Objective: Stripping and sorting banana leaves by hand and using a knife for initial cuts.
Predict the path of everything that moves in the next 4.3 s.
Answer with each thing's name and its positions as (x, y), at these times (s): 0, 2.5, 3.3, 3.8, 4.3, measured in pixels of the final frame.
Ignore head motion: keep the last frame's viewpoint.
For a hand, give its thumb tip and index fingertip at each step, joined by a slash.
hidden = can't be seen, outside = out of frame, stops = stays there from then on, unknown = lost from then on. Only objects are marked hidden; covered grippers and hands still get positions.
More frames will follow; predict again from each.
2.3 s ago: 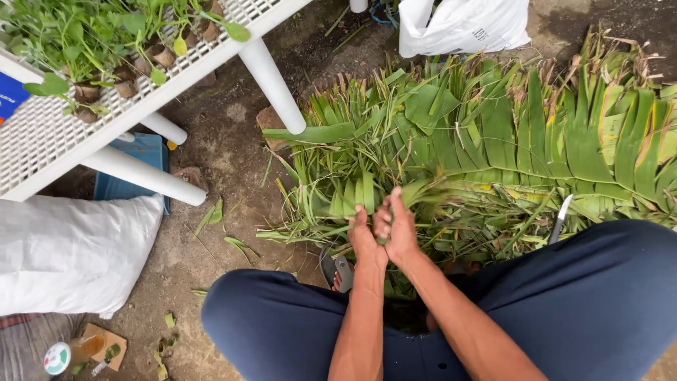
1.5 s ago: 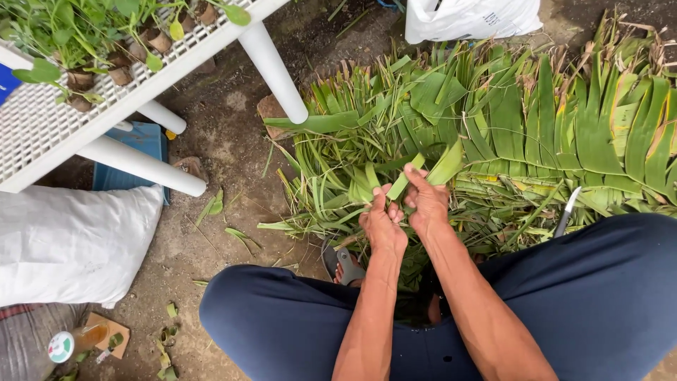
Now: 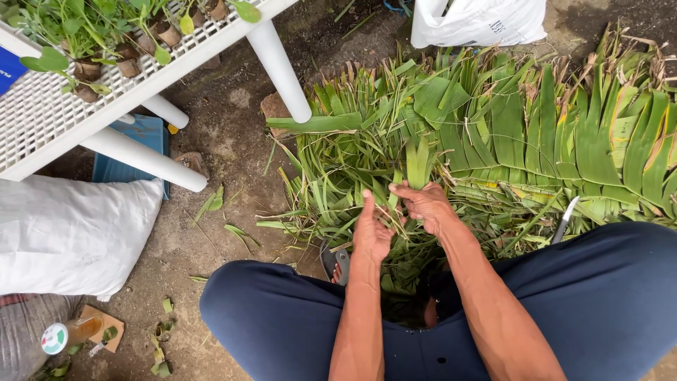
bundle of torn banana leaf strips: (419, 164) (499, 126) (406, 178) (388, 122) (373, 44)
split banana leaf section: (370, 197) (339, 162) (362, 196) (333, 161) (322, 104)
left hand: (368, 189)/(386, 198) (327, 180)/(335, 183) (362, 201)/(366, 211) (345, 194)/(328, 173) (327, 155)/(320, 138)
right hand: (393, 185)/(401, 195) (473, 134)/(460, 140) (384, 204)/(391, 205) (374, 164)/(377, 168) (345, 99)/(372, 135)

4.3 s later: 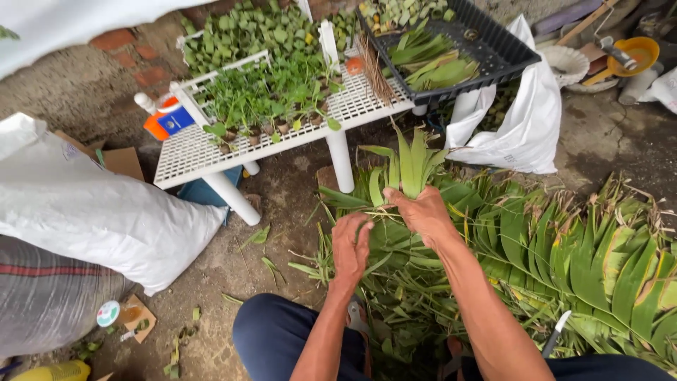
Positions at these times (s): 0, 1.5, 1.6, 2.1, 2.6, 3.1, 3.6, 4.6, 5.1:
bundle of torn banana leaf strips: (414, 167) (391, 228) (388, 232) (434, 238) (411, 237) (416, 226) (446, 207) (454, 243) (444, 236)
split banana leaf section: (376, 193) (362, 243) (365, 251) (367, 251) (363, 249) (370, 254) (376, 252) (369, 253) (387, 255)
left hand: (369, 223)/(368, 211) (350, 249)/(359, 244) (353, 251)/(364, 249) (358, 263)/(362, 257) (359, 261)/(364, 256) (370, 270)/(370, 264) (376, 266)/(375, 262) (365, 260)/(382, 256) (402, 270)/(396, 260)
right hand: (390, 193)/(402, 218) (379, 261)/(383, 264) (379, 266)/(382, 268) (409, 241)/(400, 247) (384, 260)/(391, 256) (385, 241)/(390, 237) (408, 222)/(412, 223) (428, 234)/(431, 242) (414, 248)/(420, 253)

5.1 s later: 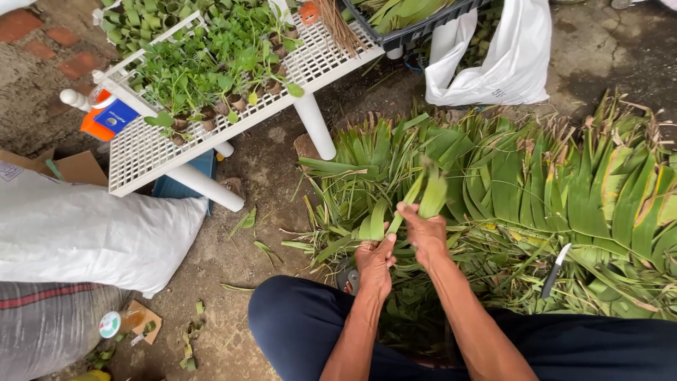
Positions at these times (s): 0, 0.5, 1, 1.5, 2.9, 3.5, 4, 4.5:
bundle of torn banana leaf strips: (433, 194) (419, 208) (446, 190) (415, 202) (427, 202) (433, 204) (453, 193) (424, 205)
split banana leaf section: (376, 223) (371, 233) (365, 231) (378, 231) (368, 227) (360, 234) (366, 234) (367, 233)
left hand: (393, 236)/(386, 226) (404, 246)/(396, 234) (364, 231)/(394, 241) (385, 236)/(394, 241) (377, 235)/(380, 239) (368, 235)/(385, 233) stops
right hand: (403, 211)/(410, 216) (401, 207)/(393, 218) (419, 194)/(408, 209) (396, 232)/(399, 231) (405, 209)/(401, 217) (405, 209)/(409, 212) (426, 194)/(423, 199) (410, 198)/(414, 214)

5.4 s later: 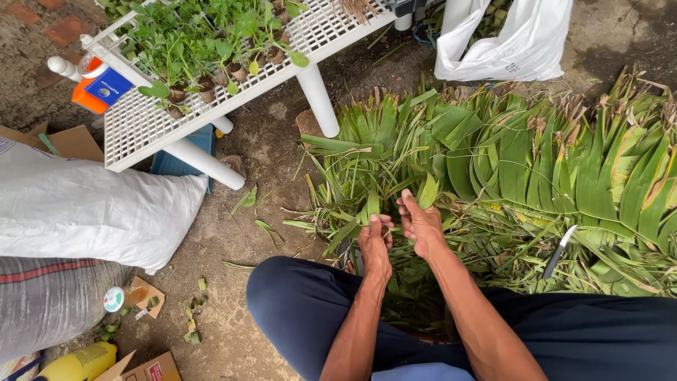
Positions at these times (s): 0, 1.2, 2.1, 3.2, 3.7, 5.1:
bundle of torn banana leaf strips: (427, 192) (512, 163) (423, 196) (468, 164) (421, 202) (446, 204)
split banana leaf section: (367, 210) (383, 215) (380, 213) (366, 220) (369, 224) (373, 217)
left hand: (374, 215)/(390, 217) (391, 221)/(393, 214) (381, 221)/(385, 219) (383, 213)/(393, 213) (408, 227)/(403, 224) (425, 246)/(419, 234)
right hand: (403, 197)/(400, 205) (493, 162)/(479, 159) (398, 203)/(399, 213) (430, 184)/(435, 191) (415, 189)/(401, 210) (423, 222)/(426, 219)

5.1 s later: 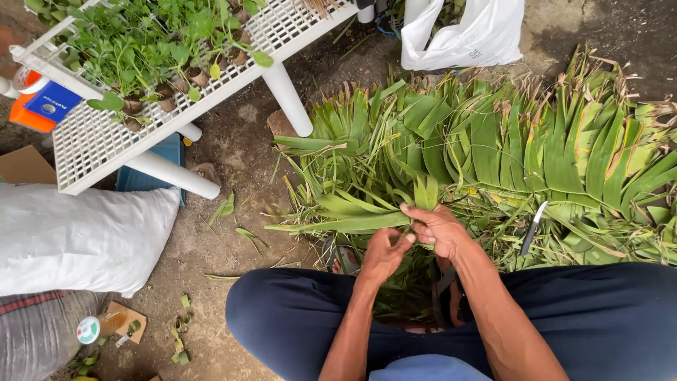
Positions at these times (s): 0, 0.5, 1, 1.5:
bundle of torn banana leaf strips: (425, 195) (475, 175) (417, 145) (572, 141)
split banana leaf section: (354, 215) (387, 212) (379, 198) (392, 175)
left hand: (409, 239)/(402, 226) (361, 201)/(371, 200) (354, 183)/(364, 184) (332, 137)/(341, 146)
right hand: (404, 214)/(407, 211) (448, 184)/(445, 182) (402, 185)/(404, 180) (538, 136)/(528, 143)

